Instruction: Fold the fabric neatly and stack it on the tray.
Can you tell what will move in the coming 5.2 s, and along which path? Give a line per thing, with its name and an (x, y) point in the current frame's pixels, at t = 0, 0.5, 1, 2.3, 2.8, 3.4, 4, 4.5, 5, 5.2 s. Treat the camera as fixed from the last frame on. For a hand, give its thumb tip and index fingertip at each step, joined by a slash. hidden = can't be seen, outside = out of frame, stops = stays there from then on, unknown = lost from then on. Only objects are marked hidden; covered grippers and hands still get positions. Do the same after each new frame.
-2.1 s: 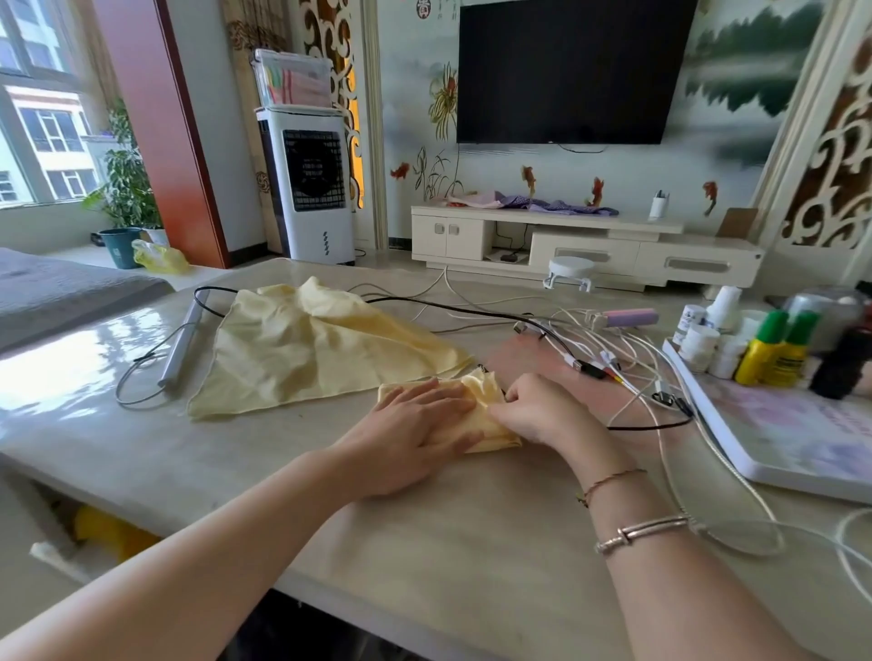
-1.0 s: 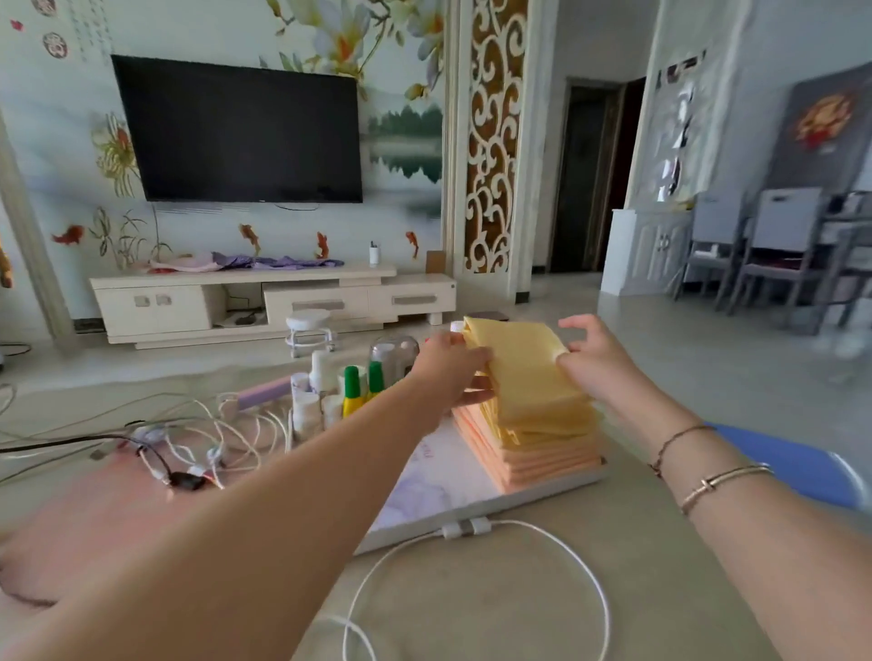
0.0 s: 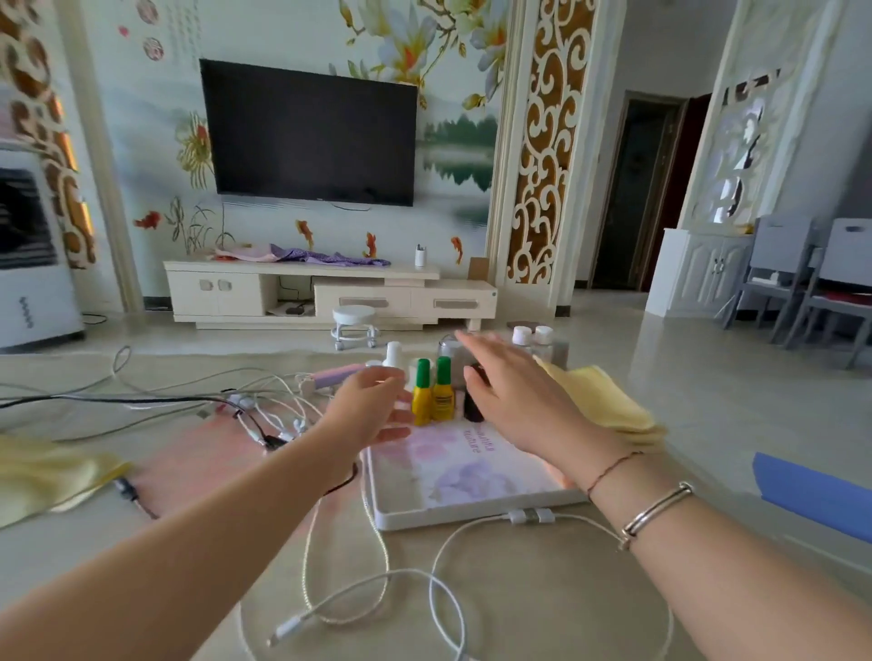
yellow satin cloth: (48, 477) (48, 477) outside outside outside outside outside (6, 613) outside outside
left hand: (398, 381)/(408, 375) outside outside outside outside outside outside outside outside outside
right hand: (465, 365)/(455, 325) outside outside (163, 280)/(144, 254) (222, 346)/(183, 275) (146, 542)/(139, 552) (178, 570)/(180, 565) (224, 455)/(229, 459) (190, 446)/(207, 417) (69, 526)/(95, 491)

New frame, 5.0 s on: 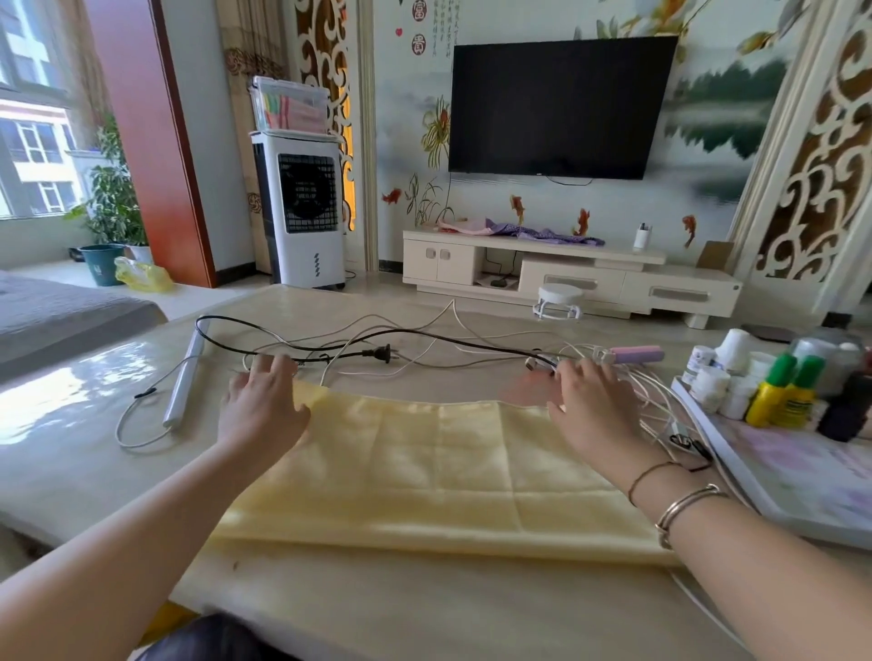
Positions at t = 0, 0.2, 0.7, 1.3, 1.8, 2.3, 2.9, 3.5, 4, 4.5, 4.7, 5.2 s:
yellow satin cloth: (436, 474) (430, 482) (426, 490) (416, 501) (399, 469) (369, 477) (357, 477) (326, 488) (349, 479) (338, 477) (336, 477) (380, 468)
left hand: (302, 407)/(292, 372) (348, 426)/(346, 399) (280, 535)/(320, 503) (272, 462)/(259, 474) (279, 450)/(268, 432) (477, 462)/(474, 435) (477, 450)/(464, 434) (369, 450)/(349, 436) (282, 434)/(278, 417) (249, 443)/(170, 424) (250, 441)/(223, 448) (394, 399)/(379, 388)
right hand: (552, 393)/(562, 370) (505, 434)/(514, 412) (591, 526)/(541, 481) (563, 466)/(568, 462) (537, 409)/(539, 408) (534, 486)/(523, 436) (508, 445)/(478, 409) (414, 463)/(419, 452) (355, 476)/(367, 429) (354, 480)/(366, 429) (353, 479)/(365, 428) (397, 445)/(380, 418)

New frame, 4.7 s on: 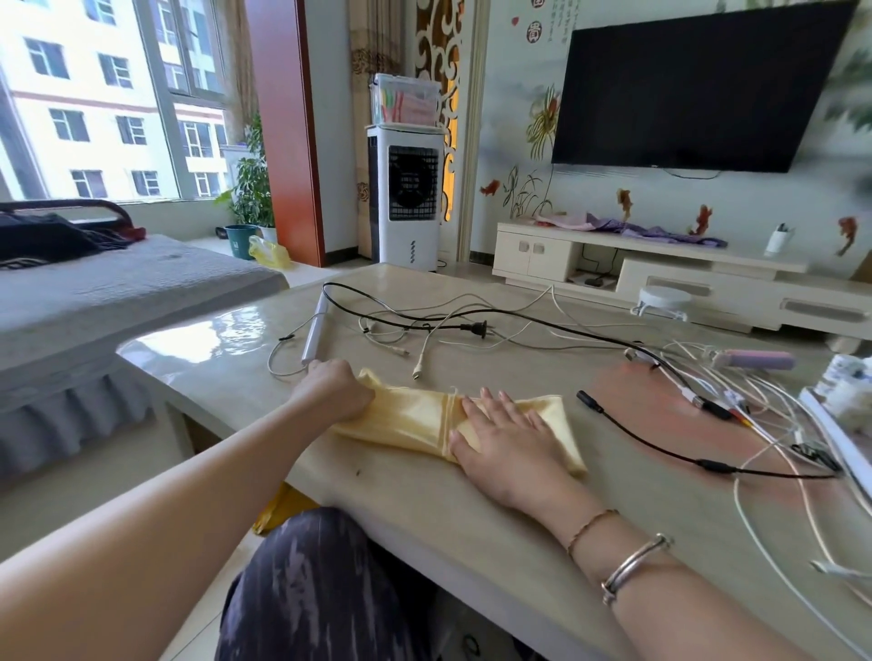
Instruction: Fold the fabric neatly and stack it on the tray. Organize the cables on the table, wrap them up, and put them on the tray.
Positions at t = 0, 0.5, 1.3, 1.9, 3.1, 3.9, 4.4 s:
yellow satin cloth: (439, 423) (485, 412) (522, 426) (651, 370) outside outside outside
left hand: (367, 384)/(345, 388) (497, 360)/(484, 349) (535, 445)/(545, 410) (630, 387)/(642, 352) outside (659, 366)/(690, 363) (602, 355)/(621, 351)
right hand: (452, 428)/(463, 389) (495, 404)/(480, 379) (561, 422)/(579, 398) (642, 328)/(641, 334) outside (868, 381)/(838, 364) (727, 367)/(712, 344)

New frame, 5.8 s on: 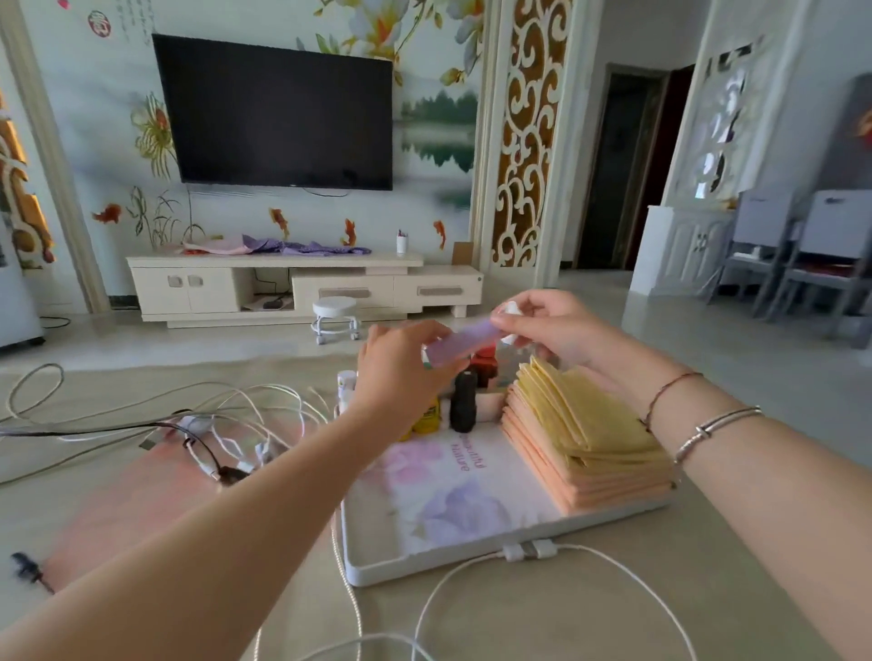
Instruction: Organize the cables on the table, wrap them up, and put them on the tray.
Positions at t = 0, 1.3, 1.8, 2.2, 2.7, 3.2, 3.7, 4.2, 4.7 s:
small lilac tube: (463, 341) (543, 382) hidden hidden hidden hidden hidden hidden hidden
white USB cable: (375, 636) (375, 636) (375, 636) (375, 636) outside (153, 568) outside outside (107, 477)
left hand: (461, 351)/(452, 329) (543, 387)/(543, 378) (514, 381)/(522, 355) (275, 495)/(311, 482) outside (19, 568)/(34, 638) outside outside (71, 473)/(79, 452)
right hand: (489, 317)/(494, 309) (565, 382)/(542, 370) (566, 341)/(552, 341) (381, 476)/(367, 475) outside (110, 571)/(142, 544) outside (98, 537)/(86, 514) (62, 492)/(61, 492)

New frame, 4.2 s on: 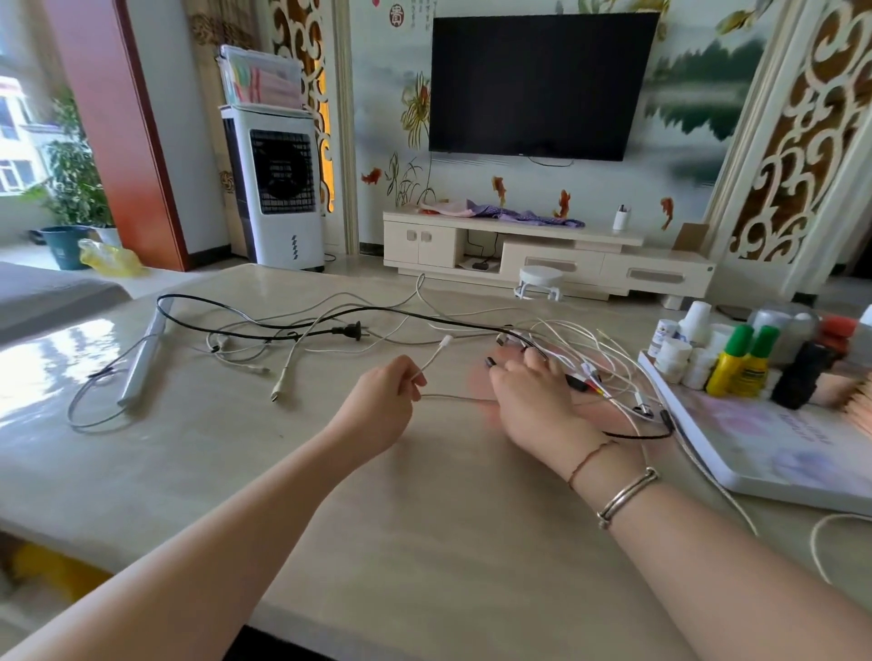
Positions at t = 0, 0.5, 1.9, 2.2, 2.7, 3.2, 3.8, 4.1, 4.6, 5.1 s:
white USB cable: (443, 393) (505, 350) (476, 326) (483, 325) (474, 327) (471, 359) (459, 380) (453, 380) (455, 371) (481, 376)
left hand: (394, 383)/(422, 383) (512, 340)/(510, 328) (467, 297)/(485, 303) (475, 295)/(483, 293) (478, 304)/(486, 301) (460, 314)/(464, 315) (485, 354)/(483, 352) (465, 358)/(472, 365) (474, 336)/(488, 342) (513, 335)/(529, 344)
right hand: (515, 388)/(497, 373) (518, 349)/(520, 348) (567, 355)/(571, 349) (528, 327)/(531, 337) (501, 369)/(501, 363) (555, 365)/(536, 359) (505, 363)/(516, 361) (510, 381)/(513, 364) (498, 355)/(494, 352) (570, 331)/(565, 328)

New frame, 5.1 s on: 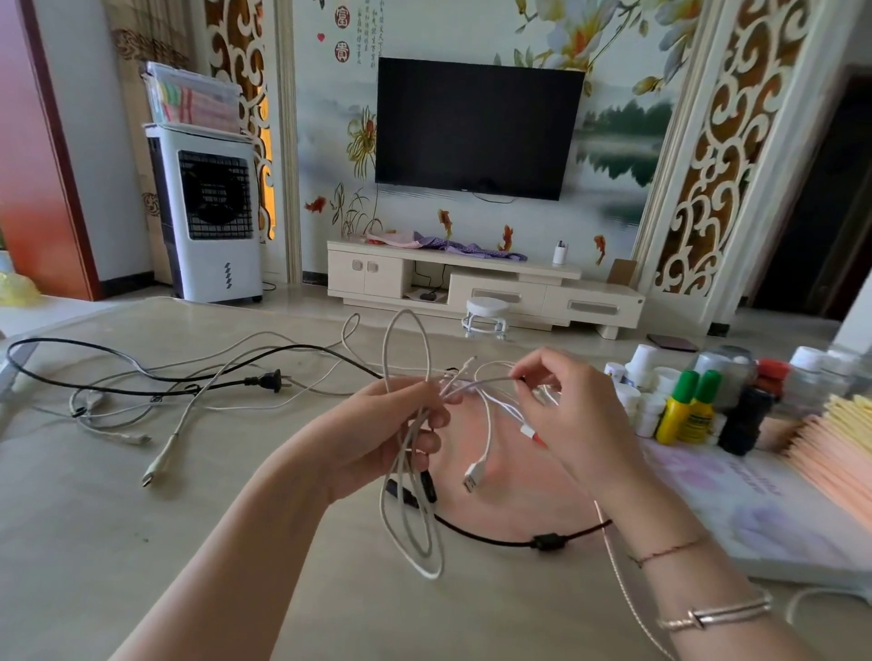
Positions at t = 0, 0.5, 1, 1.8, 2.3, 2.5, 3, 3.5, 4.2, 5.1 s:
white USB cable: (416, 443) (453, 457) (470, 471) (447, 465) (469, 465) (486, 458) (446, 434) (435, 411) (432, 422) (441, 397)
left hand: (452, 395)/(470, 405) (476, 365)/(482, 408) (453, 423)/(462, 420) (464, 424)/(473, 434) (460, 383)/(476, 419) (452, 381)/(484, 413) (419, 379)/(427, 386) (452, 382)/(456, 358) (470, 374)/(471, 368) (467, 374)/(461, 389)
right hand: (517, 385)/(511, 383) (504, 366)/(498, 359) (505, 377)/(499, 377) (490, 393)/(484, 390) (471, 391)/(478, 375) (473, 391)/(482, 371) (489, 404)/(481, 391) (440, 420)/(460, 409) (466, 390)/(483, 370) (478, 358)/(476, 341)

